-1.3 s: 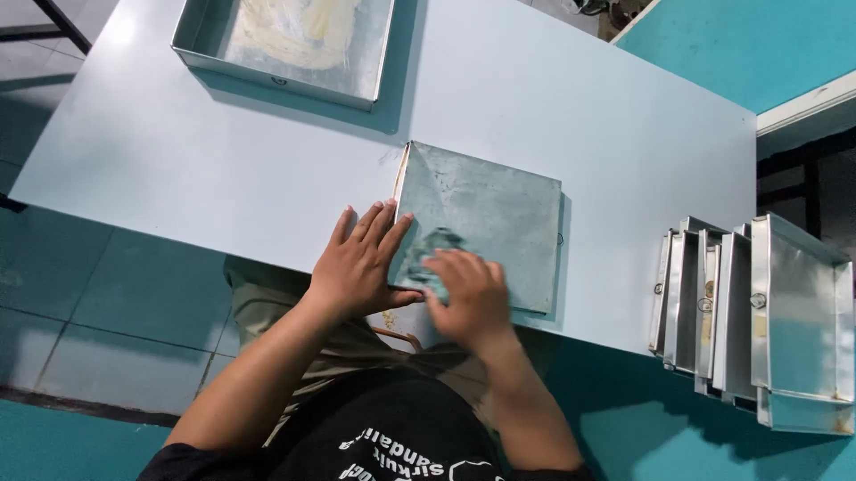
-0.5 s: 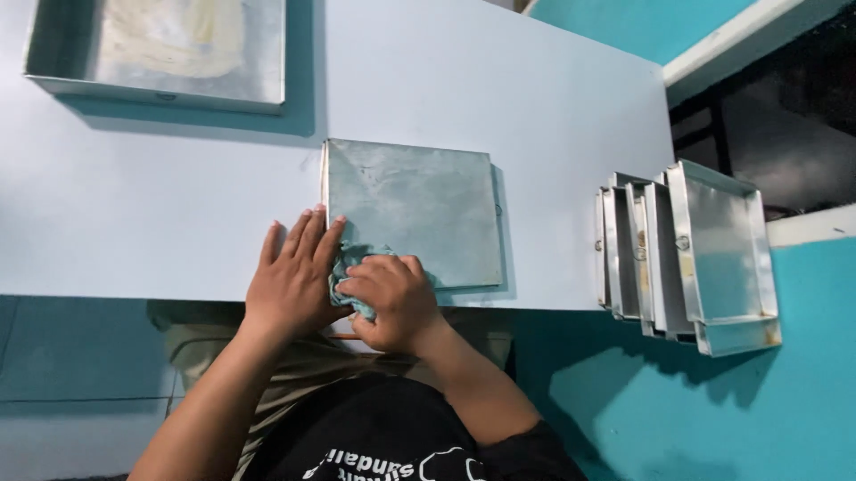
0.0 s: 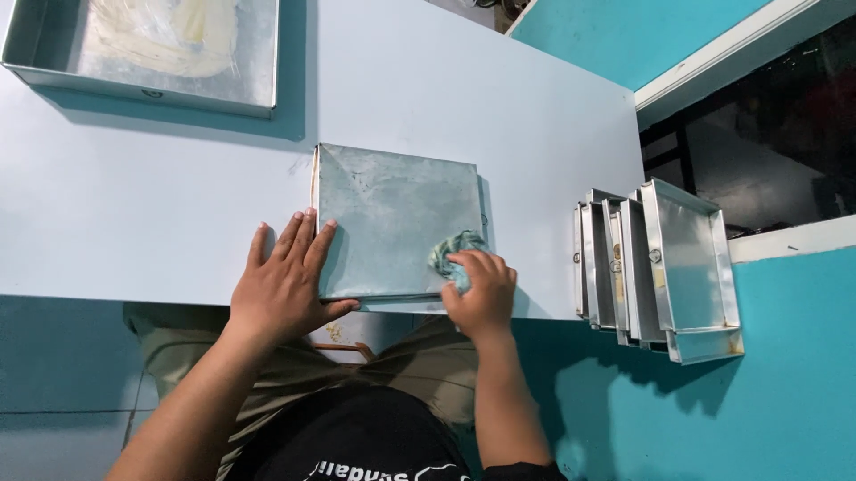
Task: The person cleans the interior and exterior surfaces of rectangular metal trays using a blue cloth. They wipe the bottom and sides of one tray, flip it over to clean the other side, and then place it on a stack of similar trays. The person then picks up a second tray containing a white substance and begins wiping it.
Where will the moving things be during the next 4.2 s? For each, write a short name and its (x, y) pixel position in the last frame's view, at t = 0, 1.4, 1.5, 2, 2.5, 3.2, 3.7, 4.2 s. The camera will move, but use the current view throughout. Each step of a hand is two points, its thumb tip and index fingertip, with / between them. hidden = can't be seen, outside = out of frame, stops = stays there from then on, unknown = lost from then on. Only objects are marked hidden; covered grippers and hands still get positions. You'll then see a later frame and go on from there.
blue cloth: (456, 258) (418, 230) (454, 228) (359, 239) (461, 225) (388, 253) (360, 233) (392, 206)
left hand: (358, 307)/(333, 226) (360, 305)/(334, 227) (359, 306)/(335, 225) (352, 305)/(333, 228) (359, 304)/(336, 226) (392, 321)/(400, 259) (405, 296)/(402, 273) (423, 269)/(434, 240)
right hand: (453, 286)/(447, 259) (406, 260)/(408, 227) (441, 238)/(450, 208) (336, 278)/(334, 236) (440, 244)/(451, 213) (450, 249)/(470, 222) stops

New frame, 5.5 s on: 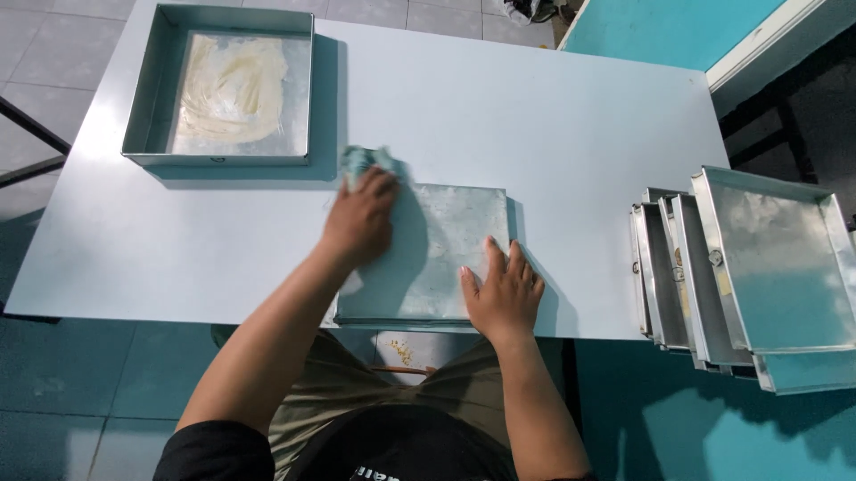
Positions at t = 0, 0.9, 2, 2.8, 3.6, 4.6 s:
blue cloth: (365, 172) (341, 179) (390, 280) (424, 244) (335, 267) (333, 265)
left hand: (384, 212)/(399, 191) (358, 221)/(376, 197) (399, 344)/(425, 329) (422, 297)/(446, 282) (360, 323)/(382, 296) (350, 323)/(369, 300)

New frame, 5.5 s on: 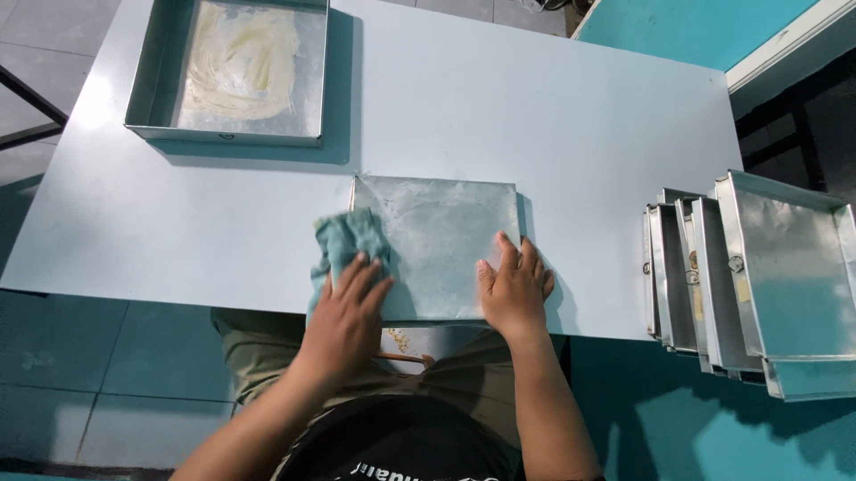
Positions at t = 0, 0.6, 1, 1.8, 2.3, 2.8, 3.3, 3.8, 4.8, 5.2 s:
blue cloth: (349, 249) (354, 181) (345, 257) (351, 244) (370, 216) (382, 197) (437, 253) (419, 270) (496, 272) (416, 274)
left hand: (375, 307)/(392, 284) (378, 224)/(391, 208) (368, 317)/(385, 292) (361, 298)/(376, 285) (395, 259)/(404, 262) (389, 239)/(405, 235) (443, 309)/(470, 290) (364, 250)/(355, 216) (360, 249)/(363, 220) (359, 248)/(362, 218)
right hand: (483, 264)/(503, 238) (485, 261)/(505, 237) (485, 261)/(504, 237) (485, 262)/(506, 237) (483, 262)/(504, 237) (483, 263)/(503, 237) (488, 263)/(503, 235) (477, 260)/(491, 232) (491, 287)/(498, 249) (414, 301)/(408, 255)

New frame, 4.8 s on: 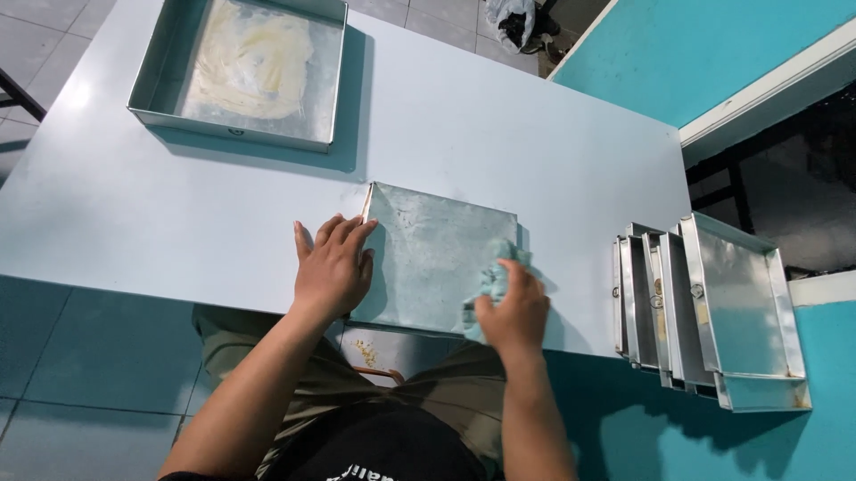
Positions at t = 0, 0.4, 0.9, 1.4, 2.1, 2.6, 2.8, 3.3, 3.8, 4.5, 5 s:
blue cloth: (494, 286) (420, 283) (499, 306) (512, 301) (585, 294) (536, 270) (455, 256) (449, 241) (540, 247) (479, 236) (570, 276)
shallow square metal tray: (436, 261) (436, 261) (429, 259) (435, 237) (471, 240) (468, 246) (475, 248) (470, 251) (470, 242) (468, 245) (465, 255)
left hand: (367, 255)/(372, 227) (366, 254)/(371, 225) (363, 254)/(367, 223) (388, 225)/(360, 181) (366, 235)/(364, 219) (411, 248)/(397, 233) (413, 253)/(398, 238) (412, 250)/(391, 233) (420, 249)/(397, 239) (410, 252)/(384, 239) (382, 291)/(374, 257)
right hand: (490, 299)/(497, 265) (418, 309)/(416, 264) (498, 312)/(514, 279) (511, 311)/(529, 274) (570, 315)/(622, 270) (549, 297)/(536, 241) (480, 301)/(448, 242) (477, 292)/(451, 233) (550, 283)/(542, 233) (502, 293)/(478, 238) (588, 303)/(577, 255)

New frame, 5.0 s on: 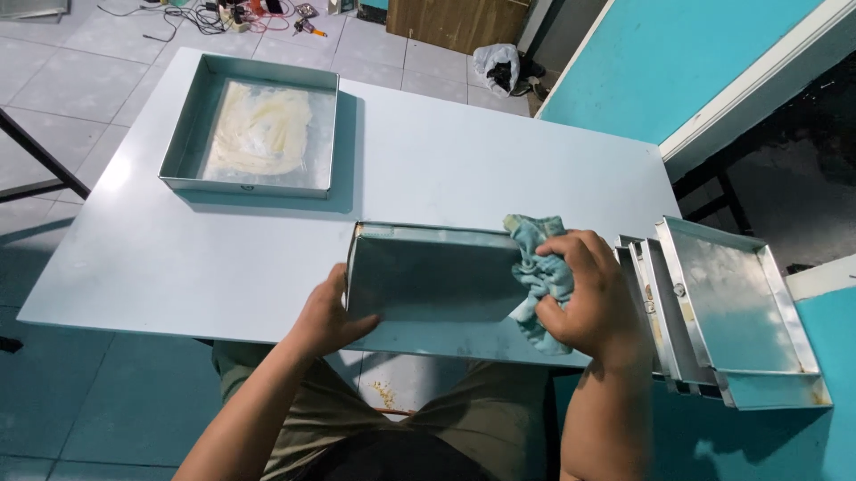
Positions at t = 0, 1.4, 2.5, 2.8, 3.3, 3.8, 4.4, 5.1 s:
blue cloth: (539, 278) (504, 240) (448, 238) (393, 249) (553, 251) (595, 275) (539, 268) (391, 250)
shallow square metal tray: (448, 271) (460, 249) (458, 246) (462, 251) (454, 257) (468, 233) (458, 262) (468, 265)
left hand: (375, 311)/(365, 280) (420, 257)/(396, 238) (414, 256)/(391, 240) (417, 259)/(398, 238) (413, 276)/(396, 252) (372, 277)/(359, 267) (392, 255)/(386, 254) (407, 269)/(388, 252)
right hand: (557, 301)/(540, 256) (524, 277)/(502, 234) (471, 284)/(443, 248) (439, 309)/(391, 268) (571, 273)/(554, 233) (607, 291)/(608, 248) (551, 288)/(546, 250) (425, 307)/(386, 268)

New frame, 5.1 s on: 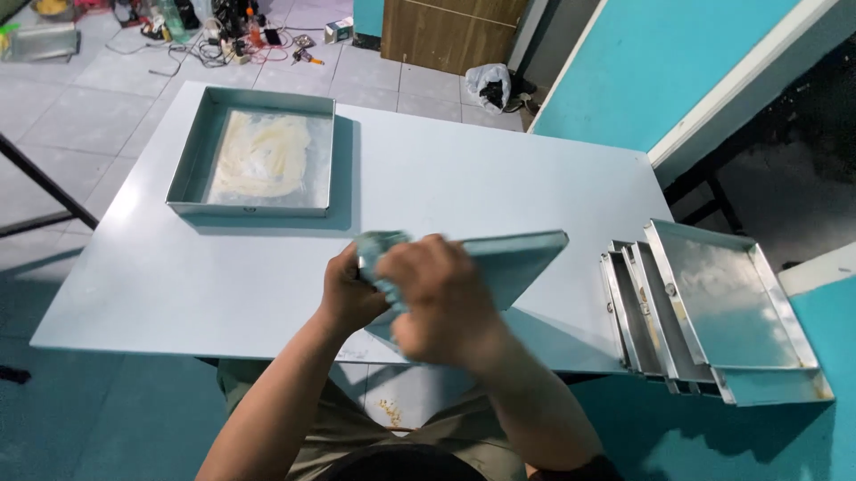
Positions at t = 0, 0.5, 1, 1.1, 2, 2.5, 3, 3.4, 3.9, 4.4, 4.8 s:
blue cloth: (384, 263) (491, 280) (558, 275) (562, 280) (566, 270) (483, 259) (498, 251) (434, 247) (433, 252) (492, 257) (595, 265)
shallow square metal tray: (461, 277) (455, 279) (450, 273) (451, 273) (457, 254) (461, 254) (456, 252) (465, 249) stops
left hand: (403, 282)/(384, 267) (412, 281)/(384, 275) (386, 310)/(368, 284) (380, 317)/(365, 299) (403, 256)/(392, 253) (423, 254)/(404, 250) (423, 251)/(403, 247) (426, 253)/(408, 247) (423, 264)/(407, 245) (397, 298)/(392, 292) (397, 274)/(411, 246)
right hand: (419, 317)/(380, 280) (513, 305)/(491, 267) (574, 294)/(566, 260) (578, 297)/(569, 263) (572, 292)/(584, 258) (501, 293)/(479, 258) (513, 274)/(501, 252) (461, 289)/(440, 263) (471, 297)/(442, 265) (511, 283)/(492, 257) (601, 281)/(620, 252)

